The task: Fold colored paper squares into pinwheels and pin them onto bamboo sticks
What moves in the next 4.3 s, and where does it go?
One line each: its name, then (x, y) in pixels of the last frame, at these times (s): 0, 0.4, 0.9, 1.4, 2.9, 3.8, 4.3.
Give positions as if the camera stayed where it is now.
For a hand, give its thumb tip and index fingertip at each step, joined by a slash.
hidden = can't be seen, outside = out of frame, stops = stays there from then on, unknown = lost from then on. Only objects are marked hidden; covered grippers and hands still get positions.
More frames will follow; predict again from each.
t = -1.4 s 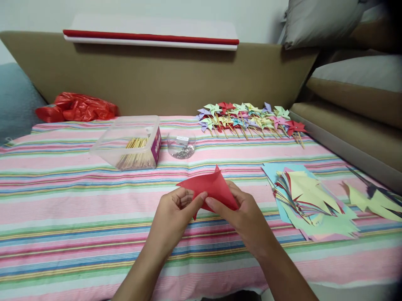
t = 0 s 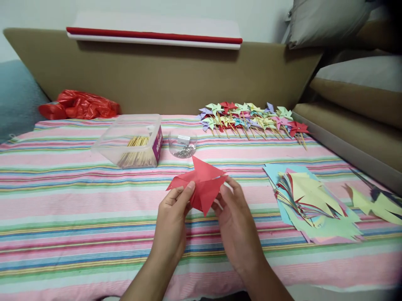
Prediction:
red paper pinwheel: (199, 183) (194, 183) (202, 184) (205, 185) (213, 198) (221, 184) (211, 187)
left hand: (195, 184)/(196, 192) (191, 181)/(193, 190) (203, 187)/(200, 196) (207, 189)/(205, 202) (213, 200)/(200, 214) (212, 195)/(207, 187) (209, 189)/(208, 195)
right hand: (224, 187)/(219, 177) (208, 201)/(201, 200) (213, 191)/(210, 193) (213, 192)/(213, 195) (214, 201)/(213, 203) (225, 184)/(217, 184) (215, 187)/(207, 185)

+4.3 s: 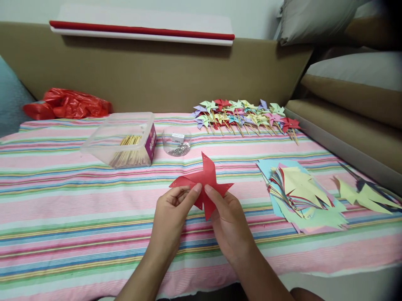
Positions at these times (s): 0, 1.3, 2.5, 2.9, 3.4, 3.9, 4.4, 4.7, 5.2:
red paper pinwheel: (203, 184) (193, 182) (198, 182) (196, 194) (154, 184) (153, 191) (87, 223) (79, 242) (129, 223)
left hand: (201, 186)/(201, 192) (196, 183)/(195, 195) (199, 185)/(195, 199) (190, 198)/(189, 209) (145, 192)/(148, 197) (142, 200)/(147, 205) (76, 231)/(68, 253) (67, 254)/(51, 277) (126, 232)/(101, 249)
right hand: (207, 184)/(199, 182) (206, 191)/(205, 192) (205, 191)/(207, 191) (233, 150)/(222, 159) (168, 150)/(172, 149) (171, 152)/(173, 150) (191, 149)/(193, 151) (234, 184)/(232, 189) (228, 200)/(225, 184)

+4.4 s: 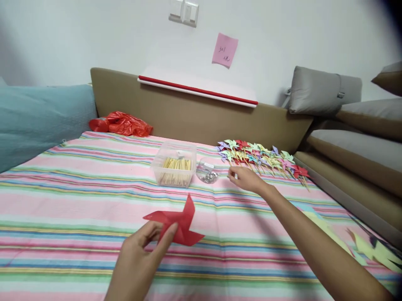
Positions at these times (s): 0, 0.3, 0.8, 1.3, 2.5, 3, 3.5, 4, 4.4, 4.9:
red paper pinwheel: (178, 223) (177, 236) (204, 230) (242, 208) (236, 219) (235, 221) (237, 221) stops
small silver thumbtack: (236, 176) hidden hidden hidden (242, 226) (240, 228) (241, 227) (240, 224) (242, 224) hidden
left hand: (176, 227)/(164, 246) (178, 243)/(157, 262) (206, 237)/(183, 248) (246, 209)/(229, 222) (234, 220)/(226, 235) (238, 223)/(230, 238) (240, 225)/(231, 239) (239, 225)/(236, 234) (241, 227)/(239, 232) (241, 226)/(237, 231)
right hand: (229, 178)/(230, 179) (267, 216)/(265, 221) (263, 230)/(256, 215) (273, 201)/(267, 200) (247, 225)/(243, 228) (246, 227)/(241, 231) (245, 226)/(243, 230) (245, 225)/(242, 228) (246, 225)/(244, 228) (247, 224)/(243, 206)

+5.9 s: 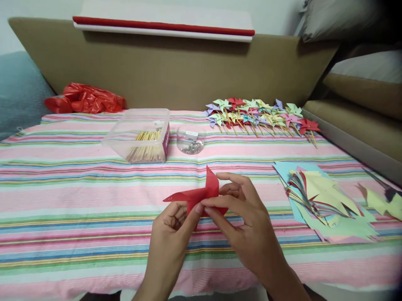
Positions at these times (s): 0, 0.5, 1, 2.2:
left hand: (202, 204)/(197, 216) (204, 205)/(199, 216) (207, 206)/(201, 217) (199, 195)/(194, 204)
right hand: (211, 206)/(203, 206) (213, 205)/(208, 207) (214, 206)/(209, 207) (229, 192)/(225, 196)

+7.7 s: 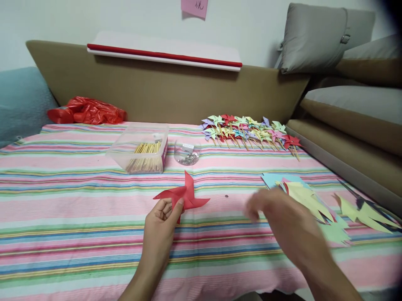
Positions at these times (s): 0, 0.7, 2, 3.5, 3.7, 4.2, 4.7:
red paper pinwheel: (183, 197) (185, 200) (201, 205) (201, 221) (200, 224) (195, 235) (200, 221)
small silver thumbtack: (226, 196) hidden (203, 209) hidden hidden hidden hidden
left hand: (185, 199)/(180, 206) (185, 203)/(184, 206) (202, 214)/(204, 217) (192, 223)/(203, 215) (191, 225)/(201, 217) (191, 233)/(199, 225) (192, 223)/(200, 216)

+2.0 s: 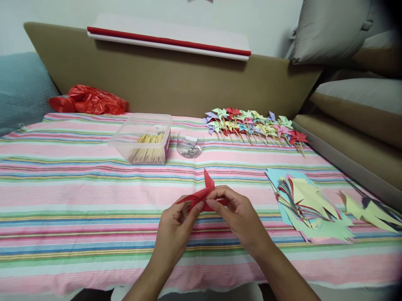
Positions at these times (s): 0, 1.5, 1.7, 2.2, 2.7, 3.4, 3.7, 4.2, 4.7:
red paper pinwheel: (203, 196) (203, 211) (202, 214) (197, 225) (202, 212) (212, 211) (220, 219) (223, 148) (218, 164)
small silver thumbtack: (206, 200) hidden hidden hidden hidden (215, 221) (226, 230) (224, 149) (219, 163)
left hand: (204, 205)/(206, 208) (194, 213)/(205, 206) (193, 215)/(204, 208) (193, 223)/(201, 215) (194, 213)/(202, 207) (210, 229)/(210, 224) (220, 235)/(217, 228) (126, 139)/(126, 140) (150, 145)/(145, 143)
right hand: (209, 200)/(207, 201) (206, 208)/(208, 204) (207, 207)/(207, 204) (214, 214)/(209, 216) (209, 207)/(206, 208) (217, 214)/(208, 213) (226, 225)/(215, 214) (224, 152)/(220, 155) (221, 166)/(217, 168)

